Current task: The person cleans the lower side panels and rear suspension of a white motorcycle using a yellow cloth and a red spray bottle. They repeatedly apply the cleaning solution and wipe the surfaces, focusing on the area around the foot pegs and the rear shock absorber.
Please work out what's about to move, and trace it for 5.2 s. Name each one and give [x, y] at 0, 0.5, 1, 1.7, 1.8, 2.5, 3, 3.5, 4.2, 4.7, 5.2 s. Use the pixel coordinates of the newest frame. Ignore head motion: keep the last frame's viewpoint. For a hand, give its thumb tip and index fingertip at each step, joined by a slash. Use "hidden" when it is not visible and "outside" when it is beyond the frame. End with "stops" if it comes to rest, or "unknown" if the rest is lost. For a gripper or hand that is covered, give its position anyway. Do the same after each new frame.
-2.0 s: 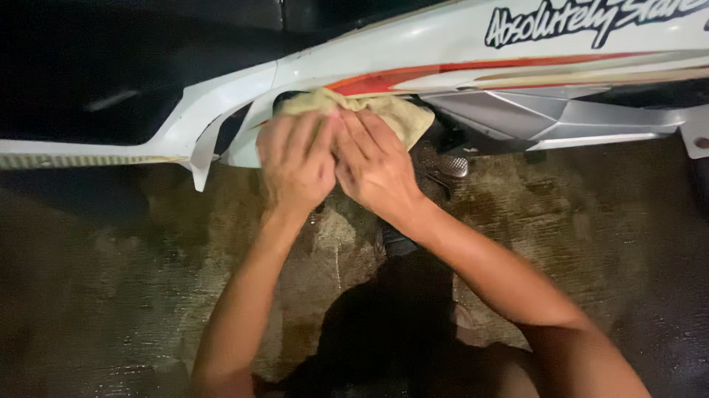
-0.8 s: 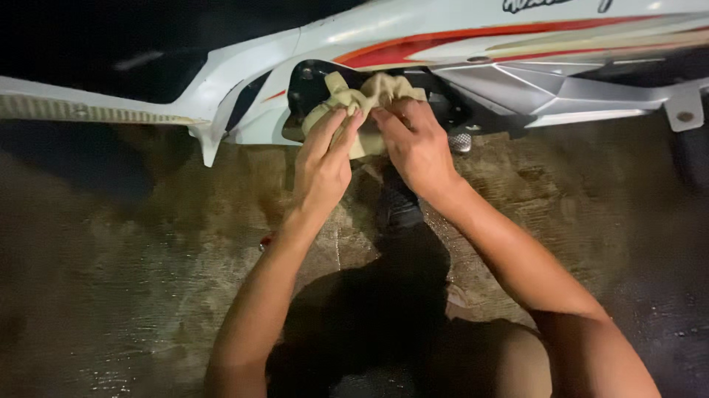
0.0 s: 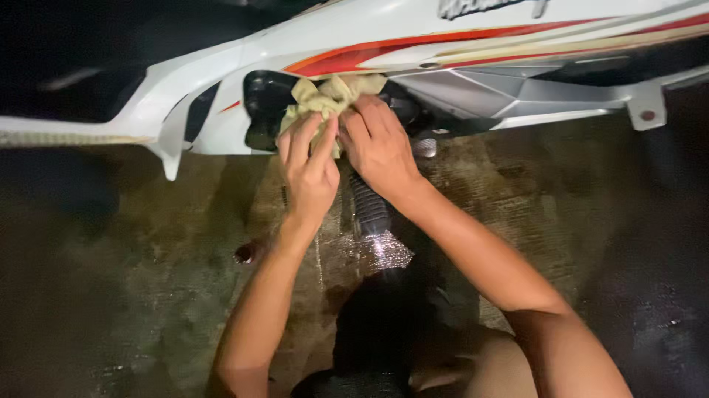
yellow cloth: [330, 102] [331, 139] [241, 227] [262, 204] [279, 195] [492, 140] [537, 158] [566, 176] [464, 283] [449, 260] [449, 257]
red spray bottle with black nozzle: [245, 253] [245, 253] [245, 253] [245, 236] [248, 234] [391, 164] [436, 194] [532, 221] [458, 224] [460, 201] [457, 216]
left hand: [328, 141]/[336, 118] [312, 185]/[308, 160] [243, 247]/[198, 241] [268, 239]/[226, 219] [274, 239]/[215, 218] [424, 159]/[384, 105] [459, 191]/[440, 130] [539, 209]/[552, 156] [463, 209]/[474, 159] [477, 192]/[471, 143] [475, 205]/[468, 158]
right hand: [341, 131]/[344, 109] [349, 167]/[355, 153] [268, 229]/[260, 217] [294, 232]/[285, 214] [322, 221]/[318, 203] [500, 201]/[527, 171] [542, 213]/[586, 188] [580, 206]/[611, 192] [465, 269]/[468, 246] [462, 257]/[465, 239] [463, 256]/[467, 235]

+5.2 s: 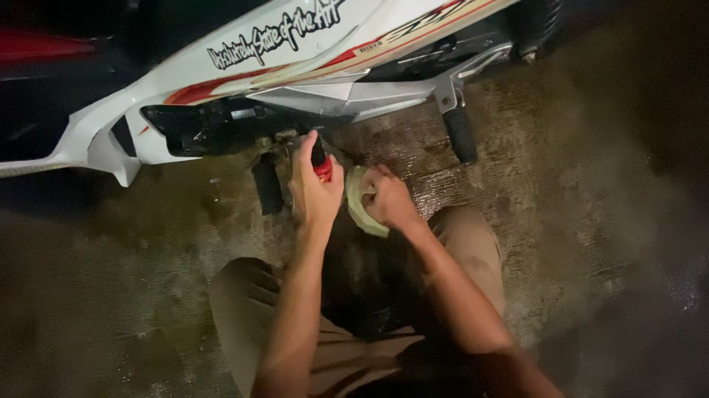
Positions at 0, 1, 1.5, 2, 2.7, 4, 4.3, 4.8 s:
yellow cloth: [360, 201] [352, 116] [364, 120] [365, 130] [352, 170] [333, 156] [321, 140] [316, 124]
red spray bottle with black nozzle: [321, 165] [334, 156] [337, 147] [344, 164] [338, 191] [351, 209] stops
black rubber folding passenger foot peg: [460, 135] [460, 135] [475, 126] [513, 96] stops
left hand: [334, 158]/[311, 133] [346, 160]/[332, 144] [348, 139]/[339, 134] [353, 152]/[347, 151] [344, 183]/[339, 183] [320, 146]/[309, 149] [313, 135]/[297, 138] [322, 117]/[288, 110]
right hand: [370, 199]/[368, 184] [373, 144]/[369, 125] [386, 126]/[388, 117] [385, 143]/[386, 135] [370, 179]/[366, 171] [353, 156]/[365, 147] [345, 146]/[358, 136] [364, 141]/[373, 119]

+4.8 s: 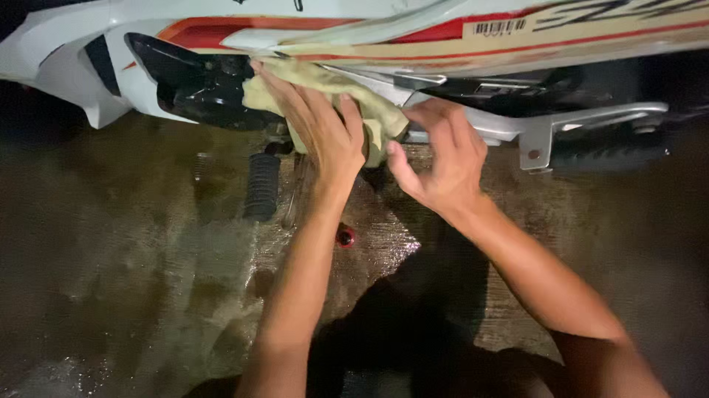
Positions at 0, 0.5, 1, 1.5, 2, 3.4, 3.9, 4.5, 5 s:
yellow cloth: [330, 102] [354, 112] [337, 108] [330, 98] [364, 122] [388, 142] [258, 103] [338, 85] [355, 107]
left hand: [342, 95]/[297, 72] [401, 121]/[339, 84] [392, 137]/[371, 113] [375, 98]/[312, 71] [415, 156]/[397, 140] [435, 162]/[411, 126] [276, 132]/[258, 112] [361, 124]/[371, 83] [403, 151]/[423, 108]
right hand: [392, 140]/[414, 112] [430, 131]/[445, 115] [447, 129]/[457, 116] [431, 148]/[440, 135] [458, 151]/[456, 133] [467, 151]/[454, 141] [432, 155]/[431, 153] [433, 161]/[426, 157] [437, 169]/[429, 165]

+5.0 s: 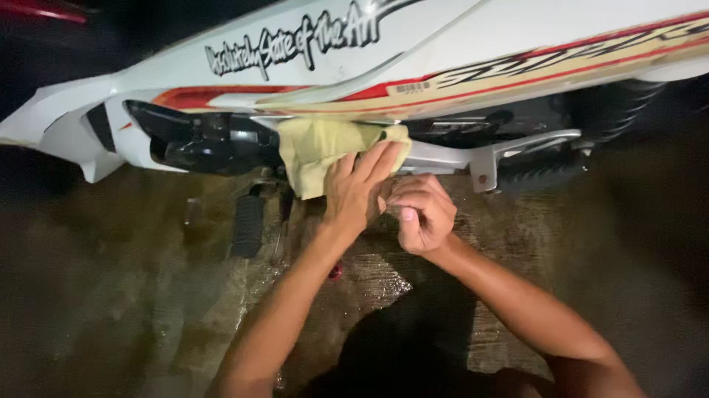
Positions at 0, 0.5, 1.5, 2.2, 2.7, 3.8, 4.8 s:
yellow cloth: [332, 149] [294, 146] [305, 131] [315, 137] [325, 129] [300, 136] [312, 133]
left hand: [382, 186]/[394, 147] [349, 160]/[341, 129] [350, 146]/[307, 117] [361, 153]/[318, 119] [382, 162]/[359, 123] [338, 147]/[290, 116] [361, 149]/[342, 118]
right hand: [402, 206]/[397, 201] [405, 211]/[398, 206] [415, 215]/[408, 211] [414, 216]/[407, 213] [408, 223]/[403, 222] [387, 227]/[384, 224] [413, 236]/[406, 234]

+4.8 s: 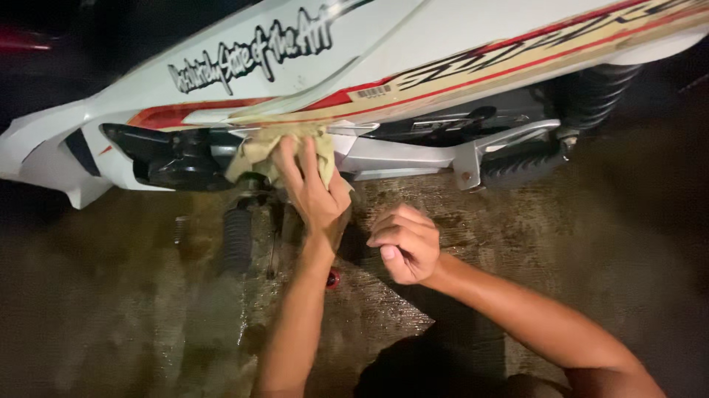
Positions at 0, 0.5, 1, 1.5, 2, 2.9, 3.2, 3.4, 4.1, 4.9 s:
yellow cloth: [282, 153] [397, 147] [414, 136] [400, 159] [382, 175] [380, 171] [366, 193] [343, 201] [317, 199] [370, 227]
left hand: [332, 163]/[309, 136] [408, 173]/[414, 132] [443, 180]/[439, 153] [356, 214]/[350, 191] [286, 184]/[284, 177] [284, 183]/[275, 173] [290, 190]/[283, 180] [280, 192]/[273, 183] [249, 197]/[244, 188] [332, 193]/[308, 156]
right hand: [381, 243]/[377, 242] [393, 254]/[386, 248] [421, 182]/[426, 169] [406, 179]/[416, 128] [374, 170]/[380, 130] [386, 191]/[370, 172] [357, 202]/[347, 190] [333, 207]/[320, 193] [337, 207]/[328, 197] [368, 210]/[371, 199]

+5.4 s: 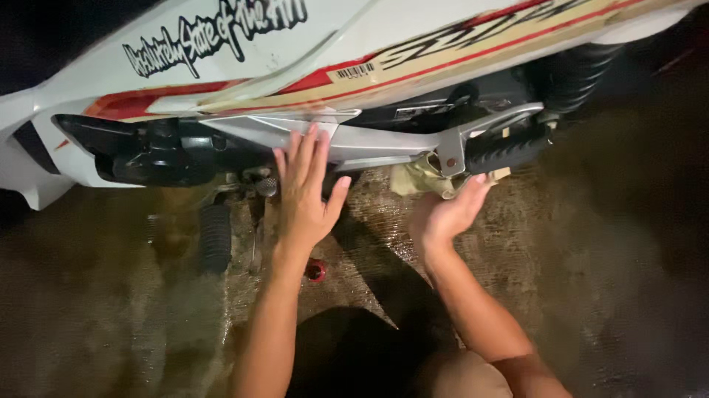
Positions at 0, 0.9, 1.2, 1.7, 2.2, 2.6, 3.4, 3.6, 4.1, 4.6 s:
yellow cloth: [432, 179] [390, 190] [340, 195] [346, 185] [416, 177] [354, 190] [362, 193] [404, 185] [337, 192] [331, 194]
left hand: [349, 179]/[327, 137] [311, 175]/[313, 150] [288, 172]/[291, 148] [262, 177]/[265, 158] [281, 178]/[286, 174] [280, 179]/[286, 176] [283, 181]/[290, 175] [287, 182]/[293, 177] [277, 181]/[283, 177] [277, 181]/[283, 177]
right hand: [487, 177]/[492, 156] [440, 182]/[421, 167] [362, 187]/[359, 180] [364, 179]/[355, 180] [462, 177]/[461, 158] [381, 181]/[377, 174] [385, 189]/[384, 176] [430, 182]/[436, 175] [355, 184]/[347, 186] [354, 187]/[347, 194]

